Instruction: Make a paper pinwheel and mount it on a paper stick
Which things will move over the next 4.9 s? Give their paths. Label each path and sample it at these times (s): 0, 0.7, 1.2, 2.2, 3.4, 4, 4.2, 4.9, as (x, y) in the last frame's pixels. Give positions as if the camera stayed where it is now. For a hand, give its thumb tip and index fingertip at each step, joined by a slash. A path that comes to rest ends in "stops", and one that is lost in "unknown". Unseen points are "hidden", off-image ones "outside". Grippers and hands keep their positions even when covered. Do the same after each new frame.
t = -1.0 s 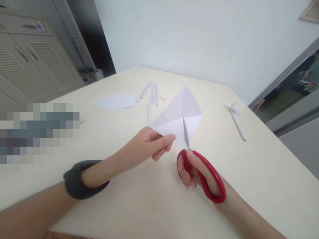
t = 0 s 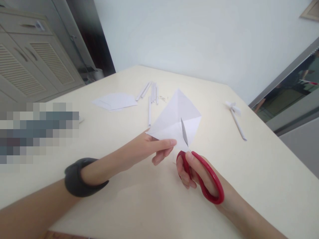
creased white paper square: (177, 120) (177, 120) (173, 121) (176, 127) (177, 131) (176, 131) (176, 130) (161, 115)
red-handled scissors: (192, 162) (191, 162) (189, 163) (190, 165) (190, 163) (190, 162) (190, 161) (204, 147)
left hand: (178, 140)/(161, 159) (178, 140)/(161, 160) (173, 129)/(158, 152) (176, 135)/(161, 156) (178, 139)/(155, 160) (177, 138)/(154, 160) (180, 138)/(155, 160) (154, 121)/(148, 128)
right hand: (185, 155)/(179, 174) (183, 156)/(186, 181) (181, 155)/(183, 179) (182, 154)/(180, 177) (182, 155)/(182, 178) (180, 159)/(182, 180) (182, 155)/(182, 177) (203, 141)/(191, 159)

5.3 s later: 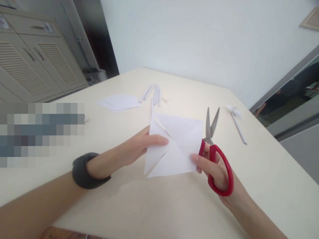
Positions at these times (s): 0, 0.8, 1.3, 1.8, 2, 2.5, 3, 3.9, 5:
creased white paper square: (174, 144) (189, 130) (175, 109) (176, 108) (179, 109) stops
red-handled scissors: (211, 150) (223, 150) (201, 154) (192, 164) stops
left hand: (170, 143)/(174, 139) (184, 148)/(180, 158) (166, 126)/(157, 144) (166, 126)/(160, 140) (168, 127)/(165, 139) (167, 128)/(165, 138) (169, 127)/(166, 139) (169, 127)/(163, 142) (169, 128)/(163, 143)
right hand: (190, 155)/(199, 164) (198, 148)/(205, 163) (203, 149)/(190, 164) (181, 161)/(186, 176) (183, 160)/(179, 175) (187, 155)/(176, 173) (185, 157)/(177, 174) (185, 157)/(182, 180) (184, 156)/(182, 179)

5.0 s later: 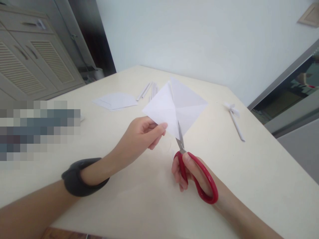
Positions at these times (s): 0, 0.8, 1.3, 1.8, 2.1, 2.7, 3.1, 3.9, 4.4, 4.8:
creased white paper square: (175, 108) (172, 111) (172, 111) (169, 111) (168, 110) (171, 113) (169, 117) (170, 117) (173, 116) (171, 118)
left hand: (165, 126)/(159, 141) (170, 133)/(160, 150) (171, 134)/(159, 152) (171, 135)/(161, 151) (171, 134)/(162, 150) (173, 137)/(162, 153) (174, 139)/(158, 157) (174, 139)/(159, 156) (172, 136)/(160, 153) (173, 140)/(157, 157)
right hand: (180, 154)/(178, 177) (175, 160)/(174, 178) (182, 155)/(172, 178) (180, 157)/(172, 179) (178, 157)/(173, 182) (177, 158)/(176, 181) (180, 155)/(174, 177) (176, 157)/(178, 180) (177, 158)/(176, 180) (177, 156)/(174, 178)

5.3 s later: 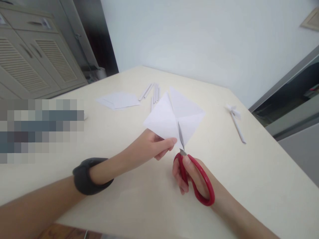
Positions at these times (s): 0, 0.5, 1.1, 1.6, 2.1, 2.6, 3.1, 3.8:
creased white paper square: (175, 118) (178, 120) (177, 120) (175, 121) (177, 124) (177, 123) (178, 125) (178, 127)
left hand: (176, 140)/(161, 156) (173, 135)/(160, 151) (174, 137)/(161, 153) (171, 132)/(158, 149) (173, 135)/(157, 152) (173, 135)/(158, 152) (174, 137)/(156, 153) (176, 140)/(161, 155)

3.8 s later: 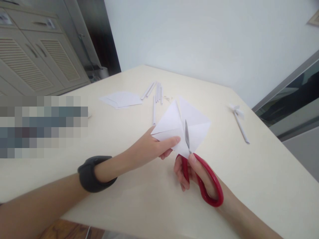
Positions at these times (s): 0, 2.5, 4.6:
creased white paper square: (182, 126) (183, 128) (177, 134)
red-handled scissors: (194, 163) hidden (214, 147)
left hand: (180, 139)/(165, 154) (182, 141)/(166, 156) (173, 124)/(171, 140)

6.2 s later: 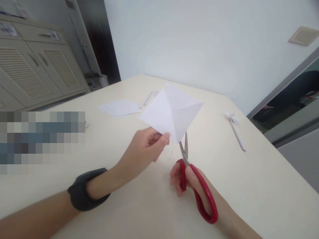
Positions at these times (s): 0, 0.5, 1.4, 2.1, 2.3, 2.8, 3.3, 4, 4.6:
creased white paper square: (172, 112) (175, 116) (179, 120) stops
left hand: (168, 136)/(163, 149) (171, 138)/(161, 159) (175, 142)/(161, 165) (175, 143)/(161, 166) (175, 143)/(160, 166) (175, 144)/(158, 169) stops
right hand: (191, 163)/(178, 184) (193, 167)/(176, 189) (190, 164)/(175, 188) (191, 166)/(174, 189) (191, 166)/(174, 189) (190, 164)/(176, 190) (188, 166)/(180, 193) (189, 164)/(175, 190) (186, 166)/(179, 192)

